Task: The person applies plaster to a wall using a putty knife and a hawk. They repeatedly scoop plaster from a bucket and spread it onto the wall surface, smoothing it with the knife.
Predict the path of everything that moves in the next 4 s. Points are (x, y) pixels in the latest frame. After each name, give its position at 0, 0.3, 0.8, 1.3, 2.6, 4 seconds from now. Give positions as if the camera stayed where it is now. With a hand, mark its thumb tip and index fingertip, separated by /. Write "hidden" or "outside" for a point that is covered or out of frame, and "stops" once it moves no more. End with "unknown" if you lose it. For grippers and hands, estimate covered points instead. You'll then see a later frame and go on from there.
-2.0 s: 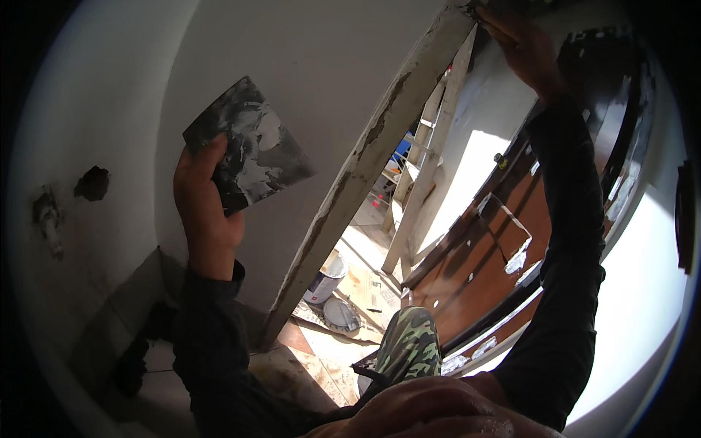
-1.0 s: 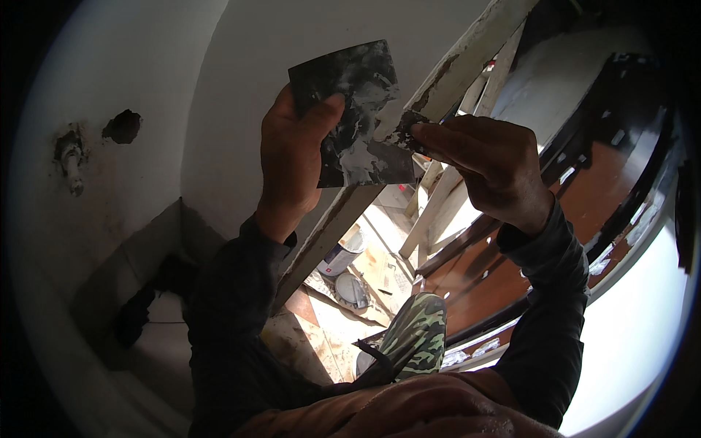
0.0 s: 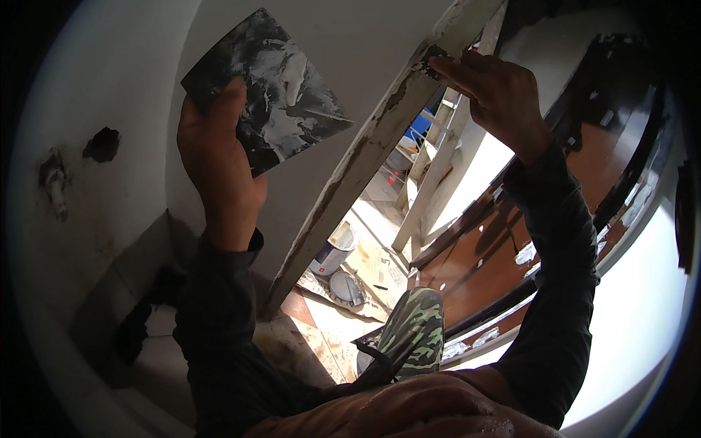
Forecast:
small putty knife: (441, 67) (448, 59) (449, 91) (413, 106) (429, 108) (490, 27)
left hand: (231, 80)/(232, 62) (227, 78)/(228, 58) (233, 79)/(232, 57) (247, 81)/(246, 63) (252, 85)/(244, 69) (229, 82)/(224, 64)
right hand: (471, 82)/(437, 60) (479, 74)/(449, 56) (462, 91)/(430, 75) (448, 126)/(407, 104) (463, 120)/(426, 104) (502, 35)/(480, 11)

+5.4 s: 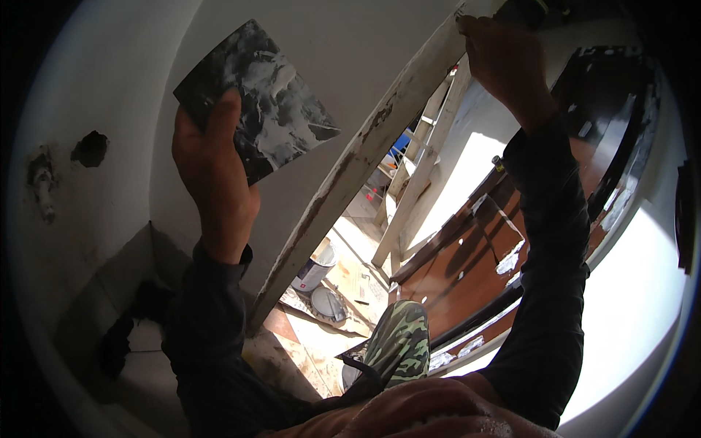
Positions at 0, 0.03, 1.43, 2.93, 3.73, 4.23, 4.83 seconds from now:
small putty knife: (463, 22) (459, 26) (445, 43) outside outside outside outside
right hand: (473, 32)/(465, 22) (470, 42)/(461, 33) (461, 54)/(464, 51) (536, 12)/outside outside outside (525, 1)/outside

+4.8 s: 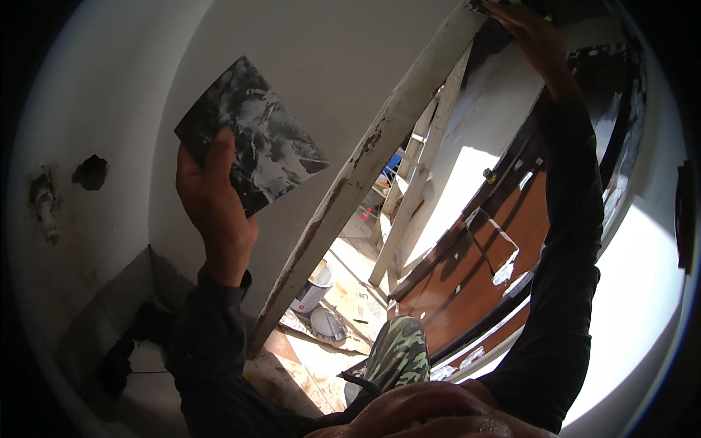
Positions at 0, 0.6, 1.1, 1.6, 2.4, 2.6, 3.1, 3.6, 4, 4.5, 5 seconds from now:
plaster-smeared rectangular steel plate: (250, 137) (255, 140) (249, 137) (249, 137) (248, 137) (244, 137) (246, 138) (248, 140) (336, 188) (384, 234) (318, 307)
small putty knife: (485, 7) (477, 17) (469, 28) (495, 13) (435, 49) (415, 106) (455, 34) (451, 35) (471, 176) (418, 248) (327, 259)
left hand: (223, 133)/(219, 111) (227, 132)/(225, 112) (220, 131)/(218, 110) (221, 130)/(218, 110) (221, 130)/(218, 111) (215, 127)/(214, 108) (218, 131)/(217, 111) (221, 131)/(219, 113) (310, 186)/(309, 157) (377, 244)/(376, 235) (305, 306)/(306, 302)
right hand: (502, 18)/(491, 9) (482, 18)/(477, 13) (491, 39)/(471, 25) (498, 29)/(490, 19) (445, 61)/(442, 57) (431, 114)/(421, 102) (480, 51)/(460, 35) (459, 51)/(452, 38) (486, 186)/(465, 185) (421, 258)/(420, 244) (328, 262)/(325, 260)

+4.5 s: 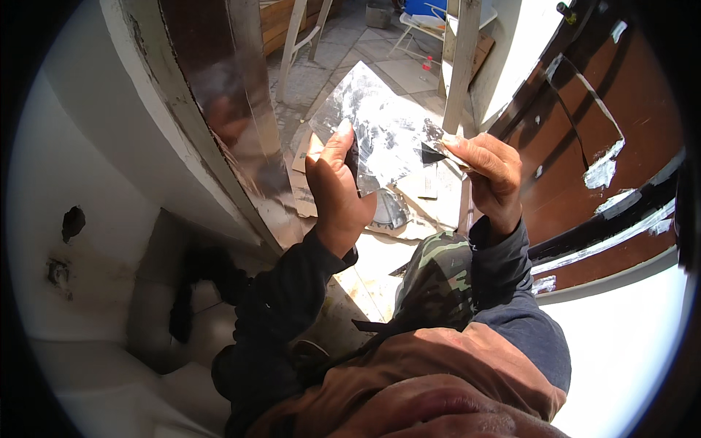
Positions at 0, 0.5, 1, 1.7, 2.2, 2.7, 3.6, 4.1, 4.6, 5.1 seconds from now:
plaster-smeared rectangular steel plate: (376, 124) (342, 209) (332, 219) (317, 183) (332, 162) (324, 162) (313, 161) (320, 153) (374, 203) (46, 210)
small putty knife: (447, 143) (363, 134) (340, 154) (366, 113) (369, 129) (359, 131) (351, 147) (367, 147) (388, 132) (348, 99)
wooden stirring stick: (333, 171) (353, 159) (342, 170) (353, 142) (359, 149) (362, 153) (350, 155) stops
left hand: (362, 145)/(361, 128) (322, 214)/(326, 205) (323, 221)/(322, 213) (309, 185)/(306, 182) (325, 165)/(322, 166) (313, 164)/(313, 161) (304, 166)/(307, 163) (308, 157)/(313, 154) (345, 187)/(355, 189) unknown
right hand: (455, 162)/(448, 138) (364, 137)/(361, 135) (343, 156)/(334, 152) (375, 120)/(365, 109) (379, 132)/(370, 121) (365, 137)/(358, 127) (362, 151)/(352, 142) (373, 155)/(364, 149) (394, 129)/(393, 133) (366, 106)/(349, 89)

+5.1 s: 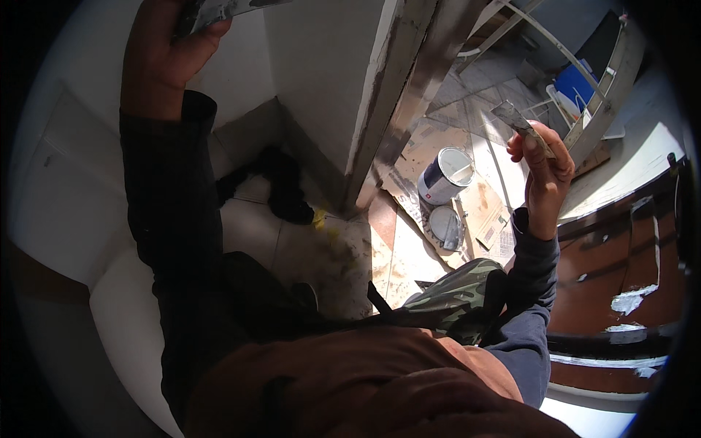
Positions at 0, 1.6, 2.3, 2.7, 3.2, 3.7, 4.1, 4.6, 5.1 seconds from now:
plaster-smeared rectangular steel plate: (230, 10) hidden outside outside outside outside outside outside outside
small putty knife: (524, 128) hidden hidden (418, 124) (417, 36) outside outside outside outside
right hand: (532, 141)/(527, 122) (420, 161)/(426, 165) (413, 170)/(415, 166) (446, 153)/(407, 131) (475, 71)/(403, 36) (537, 29)/outside (534, 10)/outside outside outside

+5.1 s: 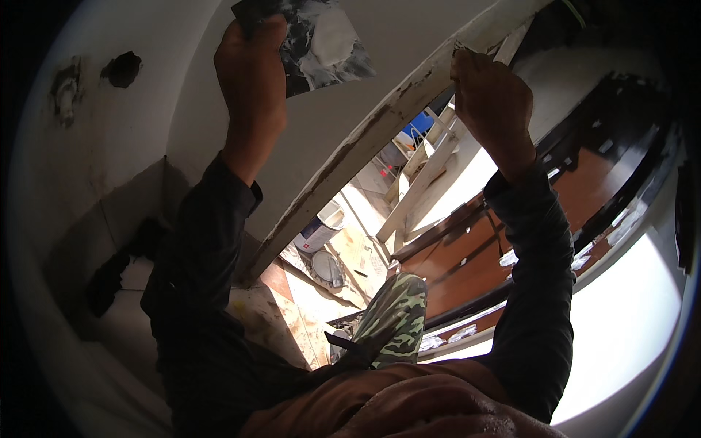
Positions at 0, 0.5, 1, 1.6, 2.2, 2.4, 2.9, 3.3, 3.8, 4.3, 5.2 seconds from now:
plaster-smeared rectangular steel plate: (306, 37) (312, 43) (319, 52) (314, 50) (332, 64) (311, 51) (311, 51) (313, 54) (316, 57) (318, 67) (321, 68)
small putty knife: (460, 55) (453, 72) (429, 81) (417, 105) (429, 112) (432, 81) (423, 99) (429, 81) (404, 112) (383, 125) (412, 101)
left hand: (269, 20)/(272, 10) (279, 24)/(282, 13) (286, 35)/(289, 26) (287, 38)/(290, 28) (314, 45)/(320, 38) (284, 37)/(288, 29) (283, 35)/(285, 27) (281, 34)/(284, 26) (282, 27)/(290, 24) (284, 31)/(293, 29) (285, 30)/(295, 28)
right hand: (463, 76)/(461, 72) (468, 86)/(451, 69) (453, 101)/(434, 84) (432, 128)/(425, 111) (443, 130)/(427, 113) (448, 100)/(433, 83) (437, 117)/(424, 97) (428, 106)/(429, 100) (422, 130)/(401, 111) (402, 143)/(384, 125) (411, 124)/(411, 106)

